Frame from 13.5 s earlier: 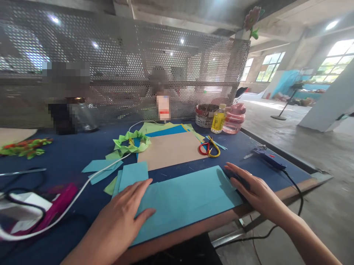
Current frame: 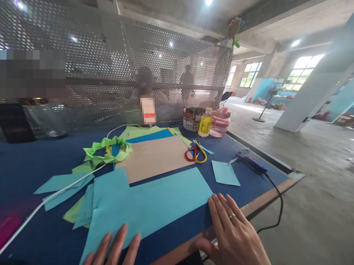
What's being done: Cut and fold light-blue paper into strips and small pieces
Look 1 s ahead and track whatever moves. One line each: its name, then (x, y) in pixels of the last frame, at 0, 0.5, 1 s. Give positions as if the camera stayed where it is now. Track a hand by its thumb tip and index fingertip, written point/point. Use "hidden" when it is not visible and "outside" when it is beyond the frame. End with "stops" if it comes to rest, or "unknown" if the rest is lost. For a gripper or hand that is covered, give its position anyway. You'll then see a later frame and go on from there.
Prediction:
right hand: (196, 239)/(209, 201) (206, 203)/(209, 198) (194, 191)/(189, 173)

